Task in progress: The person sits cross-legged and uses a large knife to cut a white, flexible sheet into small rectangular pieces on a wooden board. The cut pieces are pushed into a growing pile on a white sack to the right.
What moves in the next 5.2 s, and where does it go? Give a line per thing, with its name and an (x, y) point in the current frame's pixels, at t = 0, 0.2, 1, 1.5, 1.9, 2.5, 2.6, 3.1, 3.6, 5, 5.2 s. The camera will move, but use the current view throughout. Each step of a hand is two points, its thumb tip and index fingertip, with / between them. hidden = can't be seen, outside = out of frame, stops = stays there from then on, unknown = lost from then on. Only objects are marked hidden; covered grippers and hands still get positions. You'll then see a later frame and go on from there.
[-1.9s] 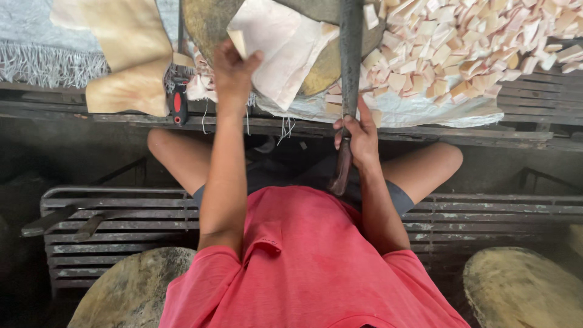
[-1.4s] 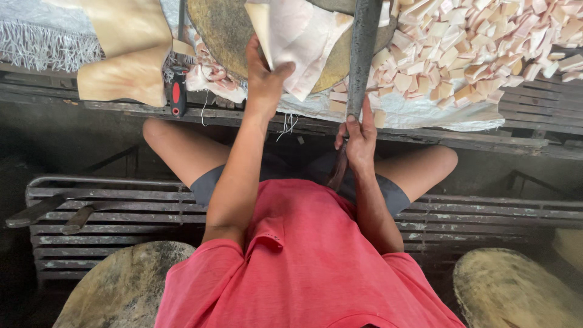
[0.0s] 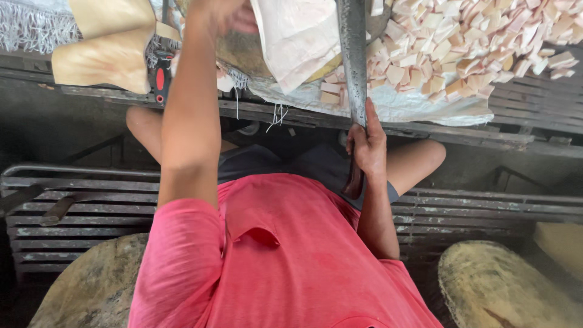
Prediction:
large knife: (355, 71) (354, 71) (319, 67) (471, 92) (332, 73) (305, 65) (314, 69) (361, 62) (311, 62) (344, 51) (444, 54)
white flexible sheet: (296, 32) (296, 37) (294, 36) (295, 44) (287, 51) (265, 77) (261, 77) (276, 46) (278, 50) (279, 49) (284, 48)
long white sheet section: hidden hidden hidden hidden hidden (320, 41) (331, 42) (363, 26) stops
left hand: outside outside (286, 72)/(260, 42) (287, 73)/(258, 45) (277, 82)/(260, 55) (263, 103)/(249, 72) (252, 101)/(247, 72) (247, 40)/(247, 22) (259, 46)/(247, 22) (260, 41)/(254, 23) (263, 38)/(257, 23)
right hand: (356, 129)/(369, 98) (355, 128)/(368, 97) (337, 128)/(342, 101) (384, 138)/(399, 126) (347, 141)/(354, 113) (325, 135)/(330, 103) (335, 135)/(340, 104) (361, 123)/(375, 93) (328, 122)/(331, 91) (350, 116)/(361, 84) (395, 126)/(431, 105)

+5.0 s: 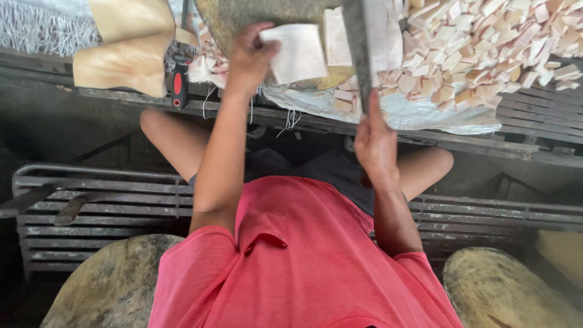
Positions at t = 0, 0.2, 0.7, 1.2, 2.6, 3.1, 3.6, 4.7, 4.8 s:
large knife: (362, 56) (466, 62) (352, 59) (317, 66) (395, 48) (399, 49) (386, 60) (460, 59) (428, 58)
long white sheet section: (386, 32) (386, 32) (386, 32) (386, 32) (386, 32) (391, 30) (335, 51) (308, 55) (308, 55)
left hand: (278, 44)/(274, 27) (282, 42)/(276, 28) (287, 46)/(278, 28) (277, 70)/(275, 32) unknown
right hand: (365, 120)/(378, 89) (413, 130)/(453, 111) (359, 128)/(370, 97) (338, 137)/(341, 108) (382, 107)/(400, 76) (381, 106)/(403, 77) (376, 122)/(396, 91) (402, 128)/(433, 111) (380, 130)/(400, 112)

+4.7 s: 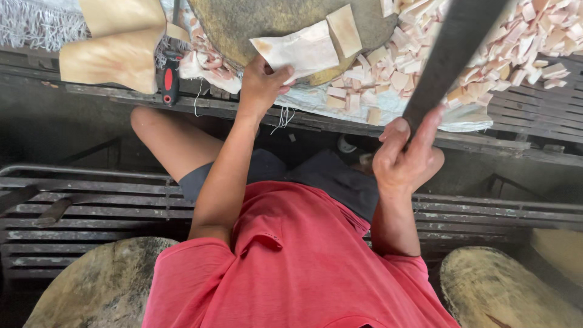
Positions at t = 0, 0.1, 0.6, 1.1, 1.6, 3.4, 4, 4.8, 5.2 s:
large knife: (448, 55) (417, 54) (451, 59) (438, 57) (353, 60) (375, 61) (382, 61) (336, 64) (325, 64)
left hand: (291, 67)/(284, 62) (291, 69)/(284, 62) (288, 61)/(282, 73) (289, 63)/(284, 71) (285, 69)/(301, 26) unknown
right hand: (393, 125)/(423, 107) (372, 127)/(391, 108) (383, 128)/(405, 105) (381, 131)/(408, 112) (356, 127)/(369, 100) (362, 125)/(382, 95) (376, 131)/(394, 104) (352, 134)/(358, 104) (348, 142)/(351, 111)

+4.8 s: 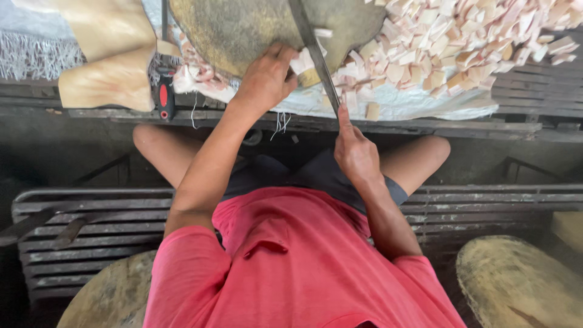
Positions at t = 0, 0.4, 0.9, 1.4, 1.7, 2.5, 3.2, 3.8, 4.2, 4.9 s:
large knife: (321, 66) (309, 67) (307, 77) (355, 64) (364, 63) (369, 61) (329, 69) (357, 52) (384, 59) (325, 68)
small white strip: (304, 60) (301, 64) (316, 51) hidden hidden hidden hidden hidden hidden hidden
small white strip: hidden hidden outside (249, 3) (306, 67) (309, 68) (300, 73) hidden hidden hidden
left hand: (292, 79)/(293, 57) (294, 80)/(290, 58) (235, 1)/outside (254, 17)/(251, 0) (285, 75)/(294, 59) (300, 86)/(298, 77) (300, 87)/(295, 81) unknown
right hand: (344, 135)/(346, 105) (340, 143)/(340, 113) (342, 147)/(344, 118) (365, 124)/(375, 94) (364, 129)/(380, 100) (359, 137)/(374, 114) (346, 143)/(353, 114) (365, 122)/(375, 97) (378, 123)/(393, 94) (354, 134)/(357, 107)

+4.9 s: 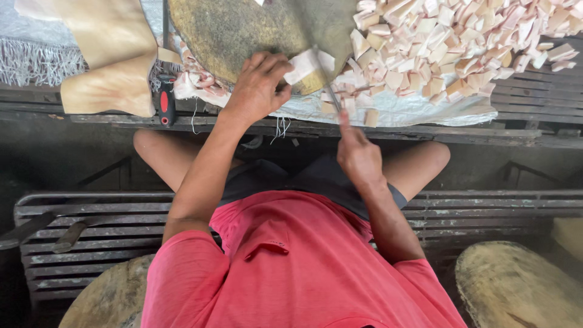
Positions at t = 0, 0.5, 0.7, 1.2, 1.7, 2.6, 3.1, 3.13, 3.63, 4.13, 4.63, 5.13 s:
large knife: (322, 71) (311, 70) (360, 69) (335, 72) (346, 63) (367, 62) (331, 67) (337, 70) (333, 73) (347, 66) (400, 62) (372, 66)
small white strip: hidden hidden hidden hidden hidden (300, 60) (298, 64) (296, 66) (290, 72) hidden hidden hidden
small white strip: hidden hidden hidden hidden hidden hidden hidden hidden outside outside (299, 62) (296, 67)
left hand: (286, 87)/(289, 68) (287, 86)/(287, 67) (288, 87)/(285, 64) (253, 38)/(250, 16) unknown
right hand: (351, 136)/(354, 109) (343, 141)/(349, 114) (362, 143)/(376, 117) (345, 144)/(356, 114) (357, 130)/(369, 102) (368, 130)/(385, 104) (352, 138)/(359, 111) (356, 139)/(365, 113) (347, 148)/(355, 119) (359, 134)/(368, 107) (383, 138)/(405, 114) (368, 142)/(385, 116)

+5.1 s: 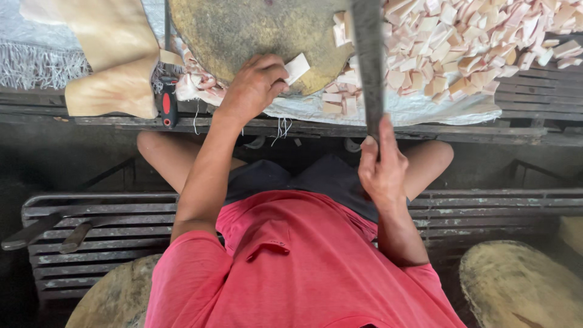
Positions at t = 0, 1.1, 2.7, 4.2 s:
large knife: (371, 68) (351, 63) (326, 72) (346, 58)
small white strip: hidden outside (291, 72) (328, 49)
left hand: (285, 89)/(283, 78) outside (284, 92)/(281, 76) unknown
right hand: (368, 144)/(384, 118) (364, 129)/(373, 102) (342, 146)/(349, 122) (361, 126)/(370, 97)

